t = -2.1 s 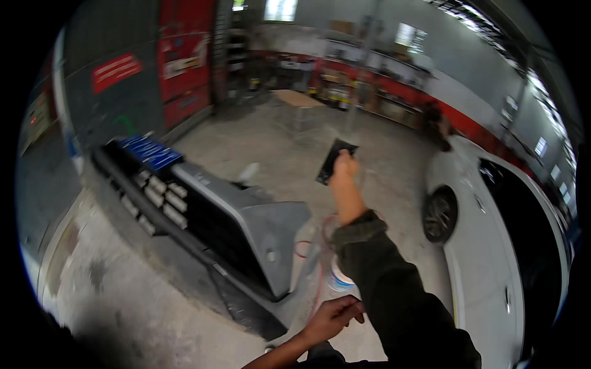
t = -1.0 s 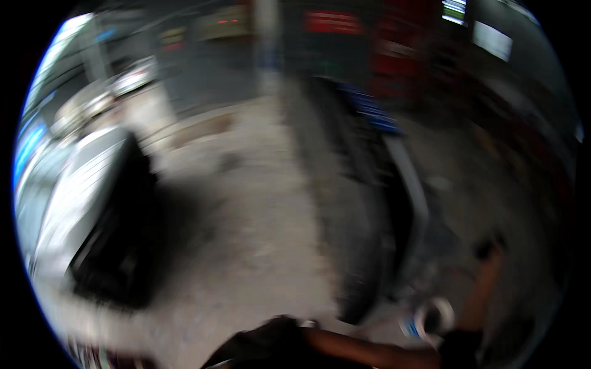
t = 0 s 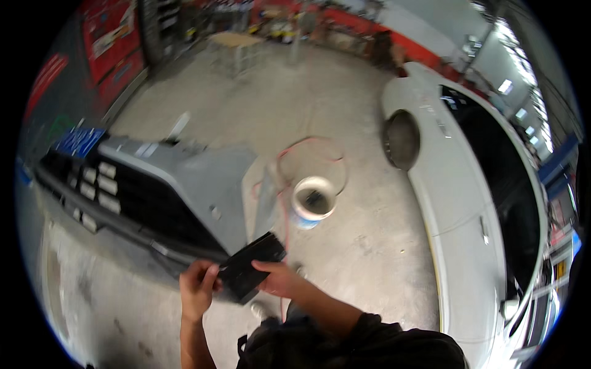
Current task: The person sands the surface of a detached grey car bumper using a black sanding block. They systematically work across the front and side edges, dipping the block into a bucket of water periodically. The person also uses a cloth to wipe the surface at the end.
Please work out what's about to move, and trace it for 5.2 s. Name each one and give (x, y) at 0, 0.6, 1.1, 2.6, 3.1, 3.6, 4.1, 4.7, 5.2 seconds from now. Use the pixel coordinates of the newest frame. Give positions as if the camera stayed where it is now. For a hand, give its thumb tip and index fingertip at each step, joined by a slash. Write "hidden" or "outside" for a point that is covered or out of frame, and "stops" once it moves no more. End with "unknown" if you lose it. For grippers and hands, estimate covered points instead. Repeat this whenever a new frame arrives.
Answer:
black folded sanding pad: (251, 265) (218, 292) (206, 293) (187, 287) (195, 289) (191, 282) (181, 282) (226, 292) (223, 272)
left hand: (218, 265)/(220, 269) (158, 233)/(158, 227) (155, 235)/(164, 235) (148, 237)/(140, 228) (149, 240)/(140, 229) (151, 242)/(146, 228) (154, 243)/(148, 229) (160, 238)/(151, 227) (181, 252)/(171, 243)
right hand: (254, 259)/(240, 255) (224, 295)/(210, 265) (206, 293)/(193, 268) (190, 287)/(178, 260) (192, 287)/(178, 261) (192, 282)/(180, 254) (186, 280)/(174, 253) (226, 291)/(213, 272) (220, 281)/(212, 262)

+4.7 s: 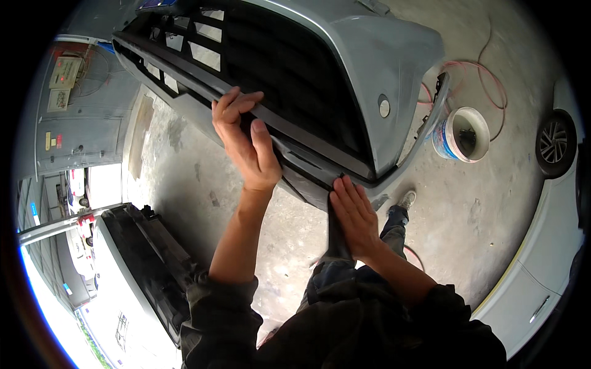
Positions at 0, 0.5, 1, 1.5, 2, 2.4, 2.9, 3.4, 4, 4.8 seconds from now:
black folded sanding pad: (339, 221) (353, 205) (318, 210) (341, 215) (340, 211) (343, 218) (338, 212) (340, 217) (339, 217) (364, 145)
left hand: (273, 122)/(262, 101) (301, 149)/(290, 131) (256, 130)/(269, 119) (272, 139)/(277, 130) (267, 136)/(276, 128) (263, 140)/(272, 128) (261, 140)/(270, 128) (262, 141)/(272, 130) (264, 143)/(271, 130) (260, 151)/(262, 139)
right hand: (339, 218)/(335, 187) (342, 214)/(345, 186) (315, 215)/(325, 179) (325, 223)/(346, 181) (331, 229)/(346, 185) (335, 235)/(344, 194) (334, 232)/(343, 186) (332, 231)/(340, 188) (325, 237)/(338, 190) (353, 150)/(371, 114)

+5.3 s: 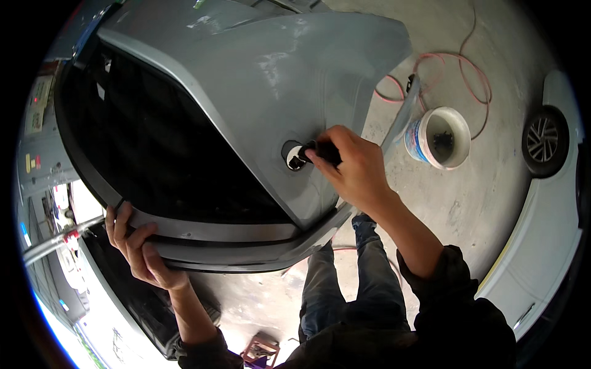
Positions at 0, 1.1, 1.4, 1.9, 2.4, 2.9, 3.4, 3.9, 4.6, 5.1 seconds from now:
black folded sanding pad: (321, 152) (332, 175) (327, 131) (301, 156) (347, 195) (367, 219) (392, 205) (389, 190) (381, 192) (378, 186)
left hand: (147, 249)/(151, 227) (196, 226)/(137, 223) (194, 233)/(138, 226) (193, 240)/(140, 230) (190, 238)/(138, 230) (234, 215)/(193, 191) (270, 28)/(211, 16) (285, 72)/(231, 43) (322, 190)/(295, 163) (307, 208)/(302, 180)
right hand: (316, 155)/(324, 146) (303, 152)/(313, 160) (309, 144)/(315, 147) (307, 155)/(311, 152) (333, 165)/(345, 180) (360, 204)/(356, 208) (385, 207)/(381, 197) (388, 185)/(383, 172) (384, 185)/(375, 177) (373, 182)/(367, 180)

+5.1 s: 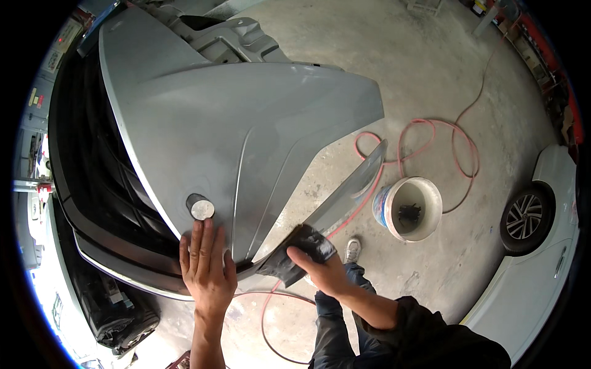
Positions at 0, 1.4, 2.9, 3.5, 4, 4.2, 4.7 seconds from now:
black folded sanding pad: (296, 256) (275, 193) (231, 249) (235, 252) (235, 257) (236, 264) (236, 263)
left hand: (221, 256)/(219, 230) (124, 239)/(96, 229) (239, 296)/(219, 297) (204, 275)/(153, 282) (209, 276)/(161, 282) (212, 277)/(163, 283) (214, 276)/(164, 282)
right hand: (290, 251)/(287, 247) (250, 192)/(245, 158) (221, 251)/(228, 242) (225, 254)/(228, 250) (223, 255)/(229, 252) (227, 264)/(232, 259) (228, 261)/(232, 257)

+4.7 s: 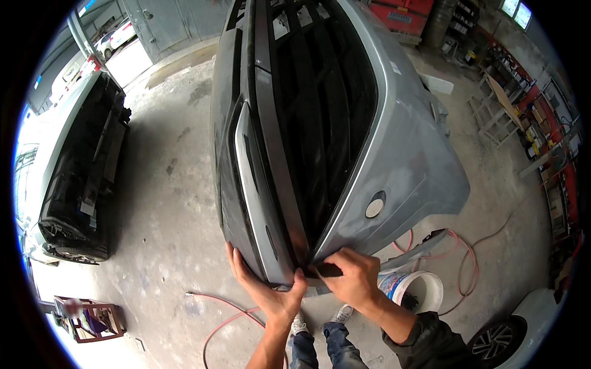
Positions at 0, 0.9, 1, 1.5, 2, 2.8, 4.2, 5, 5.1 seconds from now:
black folded sanding pad: (328, 270) (324, 272) (332, 269) (376, 280) (352, 270) (335, 260) (339, 273) (341, 271) (345, 268)
left hand: (297, 272)/(231, 249) (295, 270)/(228, 248) (296, 270)/(232, 246) (291, 260)/(218, 249) (291, 270)/(225, 245) (311, 273)/(243, 254) (310, 268)/(238, 255) unknown
right hand: (318, 265)/(329, 263) (313, 268)/(326, 267) (323, 268)/(335, 262) (359, 287)/(371, 269) (338, 272)/(344, 265) (325, 257)/(335, 257) (326, 252)/(338, 258) (327, 254)/(339, 257) (328, 256)/(337, 259)

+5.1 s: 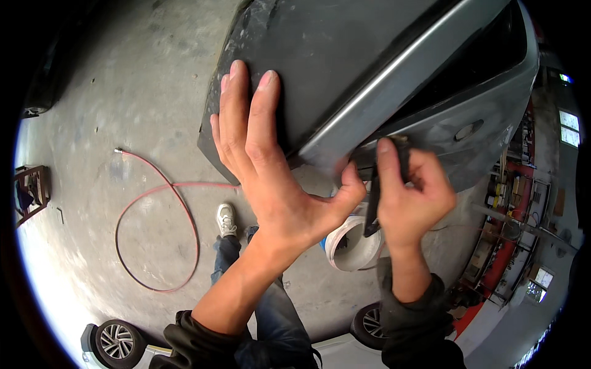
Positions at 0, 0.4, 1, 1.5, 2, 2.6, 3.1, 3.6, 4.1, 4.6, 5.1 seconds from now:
black folded sanding pad: (383, 183) (386, 186) (369, 184) (415, 229) (424, 237) (386, 280) (388, 234) (393, 189) (392, 171) (389, 173) (385, 177)
left hand: (341, 156)/(252, 67) (342, 157)/(250, 66) (340, 157)/(249, 66) (352, 240)/(376, 205) (356, 227)/(369, 183) (363, 287)/(387, 277) (374, 263)/(356, 253) (316, 180)/(278, 135) (336, 146)/(278, 44) (341, 146)/(282, 45) (343, 146)/(280, 47)
right hand: (364, 154)/(378, 165) (369, 149)/(384, 161) (367, 148)/(380, 166) (447, 189)/(437, 195) (466, 209)/(441, 199) (389, 238)/(364, 229) (397, 236)/(391, 208) (383, 151)/(385, 162) (372, 147)/(384, 167) (372, 150)/(384, 167) (369, 154)/(382, 172)

